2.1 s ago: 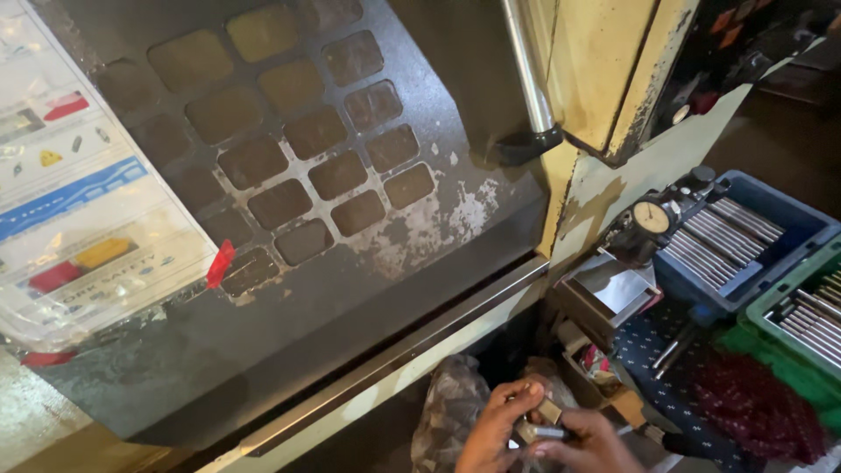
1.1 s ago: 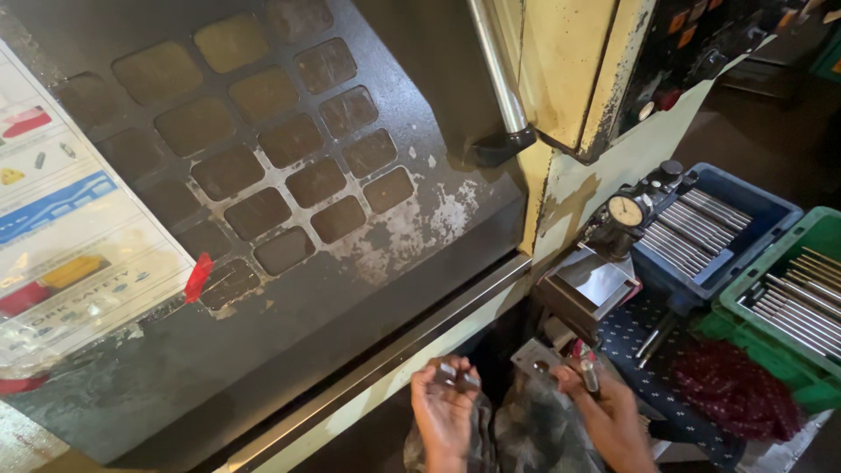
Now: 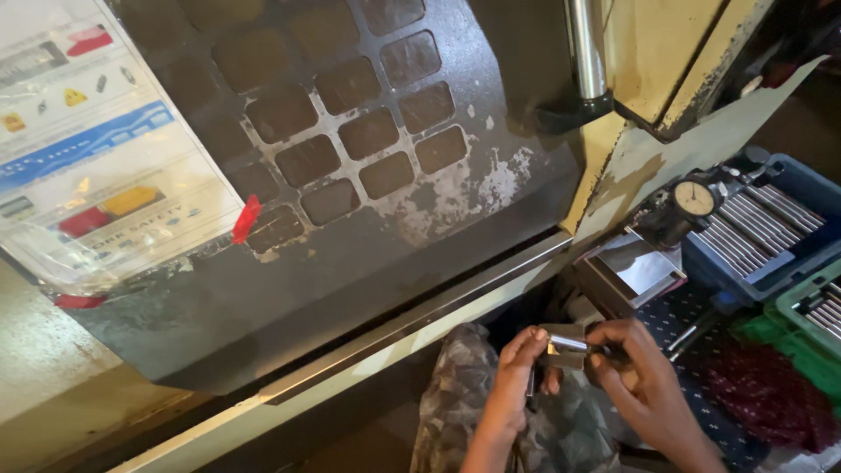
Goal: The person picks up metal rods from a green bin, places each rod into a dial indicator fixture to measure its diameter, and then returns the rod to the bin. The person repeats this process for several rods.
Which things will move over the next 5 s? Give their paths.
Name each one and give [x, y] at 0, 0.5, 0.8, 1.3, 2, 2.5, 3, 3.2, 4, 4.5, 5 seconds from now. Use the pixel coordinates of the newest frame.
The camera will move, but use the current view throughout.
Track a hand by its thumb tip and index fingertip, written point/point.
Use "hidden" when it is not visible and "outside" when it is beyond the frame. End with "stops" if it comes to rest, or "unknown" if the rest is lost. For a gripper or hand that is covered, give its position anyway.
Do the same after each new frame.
polished steel rod: [576, 344] [551, 333] [553, 325] [562, 318] [578, 324] [604, 310] [607, 385] [720, 464] [781, 346] [831, 352] [822, 333]
small metal snap gauge: [532, 381] [516, 378] [512, 370] [514, 361] [532, 351] [504, 334] hidden hidden hidden hidden hidden
larger flat metal snap gauge: [562, 347] [546, 337] [544, 331] [549, 323] [572, 313] [519, 308] [585, 367] hidden hidden hidden hidden
left hand: [540, 332]/[552, 348] [527, 320]/[538, 331] [525, 317]/[535, 321] [531, 306]/[543, 311] [557, 288]/[563, 304] [511, 282]/[519, 294] [551, 333]/[590, 345] [636, 403]/[687, 420] [684, 412]/[685, 406] [723, 410]/[728, 408] [792, 454]/[781, 441]
right hand: [600, 360]/[597, 340] [573, 355]/[573, 329] [577, 352]/[575, 321] [579, 341]/[583, 314] [590, 341]/[574, 328] [574, 317]/[584, 325] [618, 396]/[628, 374] outside/[732, 466] [793, 348]/[810, 339] [832, 353]/outside [807, 313]/[805, 302]

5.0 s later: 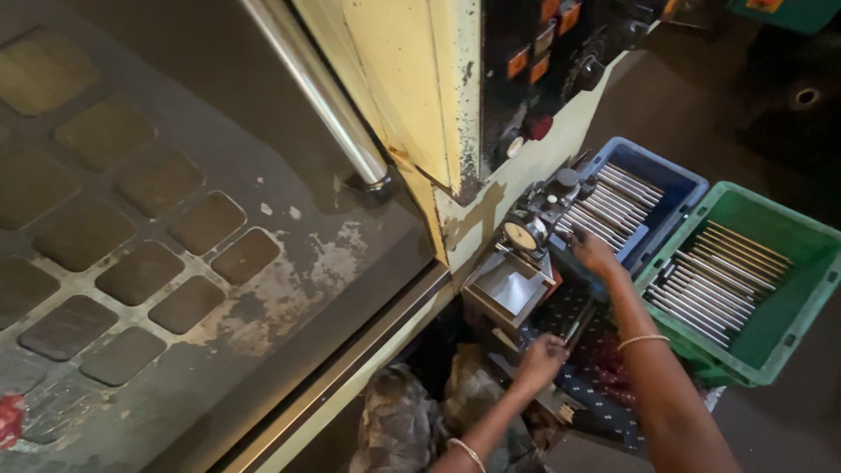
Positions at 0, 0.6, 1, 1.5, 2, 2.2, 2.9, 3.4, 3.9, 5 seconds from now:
bunch of metal rods: hidden hidden hidden hidden hidden hidden [595, 228] [600, 224] [602, 221] [479, 235]
left hand: [572, 343]/[567, 335] [595, 337]/[596, 329] [543, 291]/[545, 286] [501, 265]/[508, 263] [489, 271]/[495, 270] [489, 272]/[496, 272] [498, 283]/[504, 282] [481, 274]/[489, 273] [479, 273]/[486, 273] [423, 243]/[454, 232]
right hand: [556, 225]/[562, 216] [675, 244]/[718, 207] [611, 216]/[648, 170] [598, 190]/[615, 163] [578, 217]/[611, 169] [579, 217]/[615, 161] [561, 202]/[593, 174] [566, 233]/[592, 187] [560, 229]/[576, 208] [488, 211]/[493, 201]

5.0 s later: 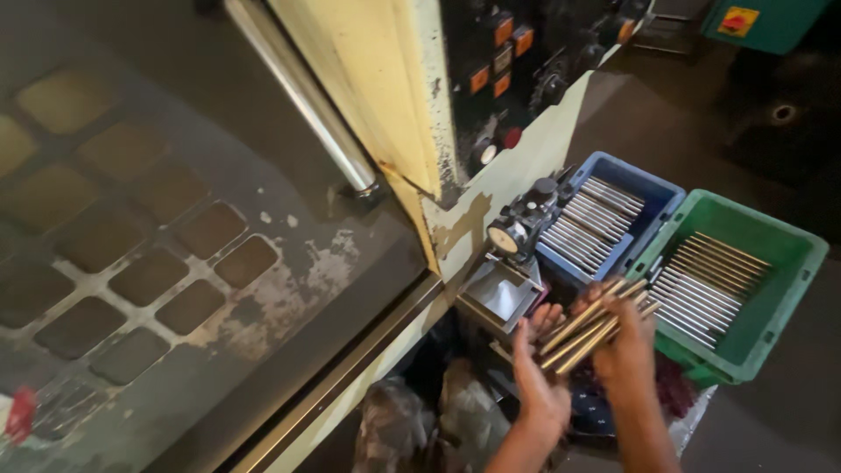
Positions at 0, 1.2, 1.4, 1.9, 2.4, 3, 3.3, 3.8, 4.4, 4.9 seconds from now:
bunch of metal rods: [595, 327] [538, 401] [546, 378] [549, 375] [528, 415] [522, 456] [531, 444] [543, 382] [553, 335] [556, 336]
left hand: [521, 327]/[550, 313] [478, 370]/[511, 354] [456, 373]/[503, 354] [481, 349]/[508, 340] [498, 367]/[520, 351] [496, 372]/[526, 353] [494, 375]/[521, 356] [501, 391]/[516, 385] [501, 367]/[522, 362] [548, 374]/[536, 343]
right hand: [606, 301]/[609, 289] [524, 380]/[551, 363] [561, 342]/[578, 325] [556, 339]/[570, 315] [492, 415]/[525, 382] [476, 456]/[522, 426] [489, 435]/[509, 411] [524, 365]/[523, 355] [541, 338]/[521, 319] [525, 359]/[520, 341]

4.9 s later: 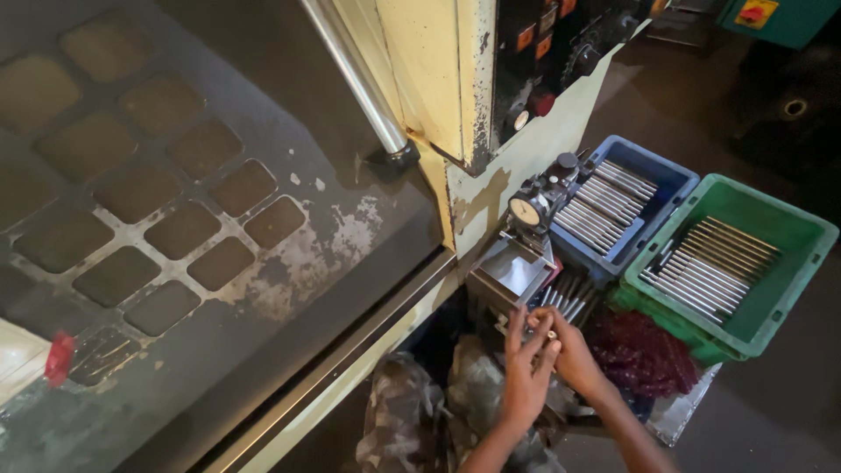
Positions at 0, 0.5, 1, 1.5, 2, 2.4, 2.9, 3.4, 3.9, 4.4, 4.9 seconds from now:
metal rod with stepped tip: [549, 334] [509, 360] [481, 383] [437, 361] [438, 346] [430, 384] [380, 264] [307, 405] [409, 296] [454, 353] [454, 367]
left hand: [560, 346]/[549, 316] [505, 362]/[501, 341] [415, 364]/[423, 393] [379, 369]/[405, 398] [365, 348]/[405, 375] [336, 345]/[398, 324] [270, 353]/[340, 292] [331, 321]/[390, 283] [316, 341]/[336, 304] [398, 351]/[395, 333] [397, 373]/[400, 383]
right hand: [536, 333]/[532, 316] [507, 371]/[510, 336] [485, 374]/[465, 376] [464, 334]/[448, 348] [473, 322]/[449, 334] [416, 387]/[395, 361] [359, 256]/[353, 237] [296, 396]/[280, 368] [396, 295]/[395, 269] [454, 326]/[428, 335] [450, 340]/[425, 360]

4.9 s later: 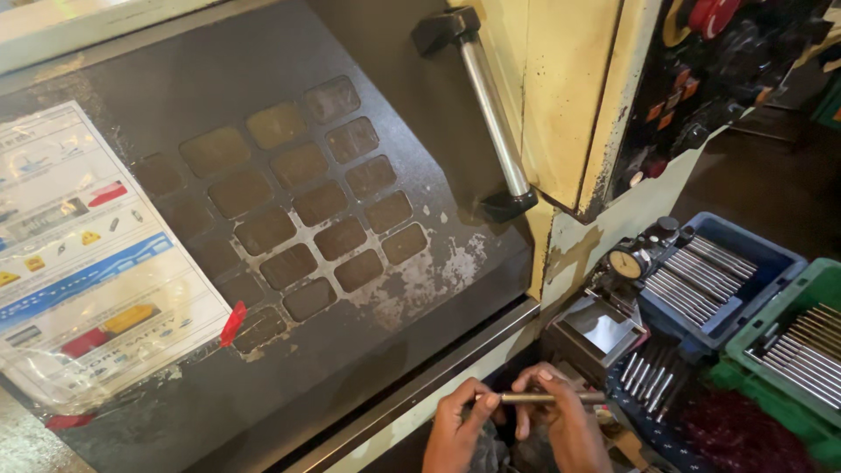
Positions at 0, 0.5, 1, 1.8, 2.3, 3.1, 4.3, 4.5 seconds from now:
metal rod with stepped tip: [549, 398] [539, 389] [540, 400] [528, 397] [524, 397] [533, 408] [547, 407] [544, 408]
left hand: [493, 394]/[492, 408] [490, 403]/[483, 369] [495, 404]/[493, 393] [456, 387]/[473, 414] [457, 386]/[474, 414] [477, 408]/[494, 435] [505, 409]/[504, 390] [506, 418]/[498, 406]
right hand: [548, 370]/[520, 386] [544, 375]/[521, 379] [542, 378]/[523, 387] [531, 378]/[513, 388] [529, 380]/[513, 389] [540, 392]/[520, 401] [545, 388]/[526, 396] [550, 389]/[532, 398]

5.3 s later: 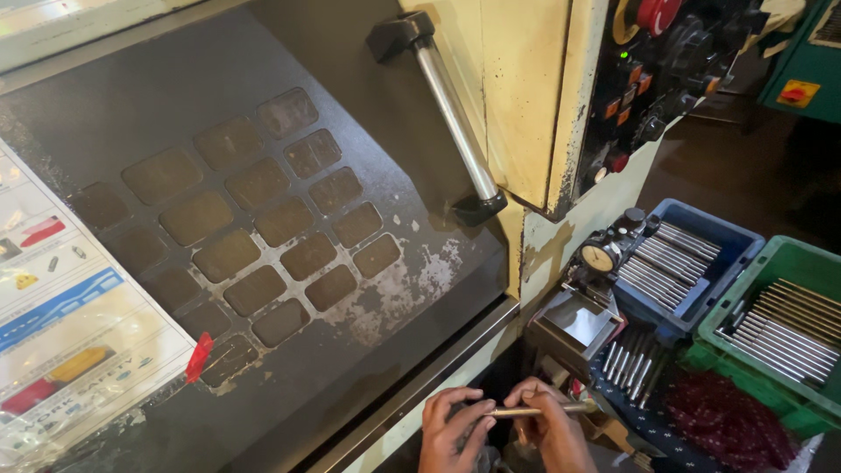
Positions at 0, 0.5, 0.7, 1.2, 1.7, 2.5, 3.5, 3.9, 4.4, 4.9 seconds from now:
left hand: [491, 422]/[490, 405] [492, 424]/[480, 421] [488, 423]/[478, 416] [481, 415]/[472, 396] [474, 410]/[468, 402] [465, 409]/[467, 402] [468, 407]/[465, 405] [469, 410]/[467, 407] [469, 410]/[468, 402] [473, 410]/[476, 404]

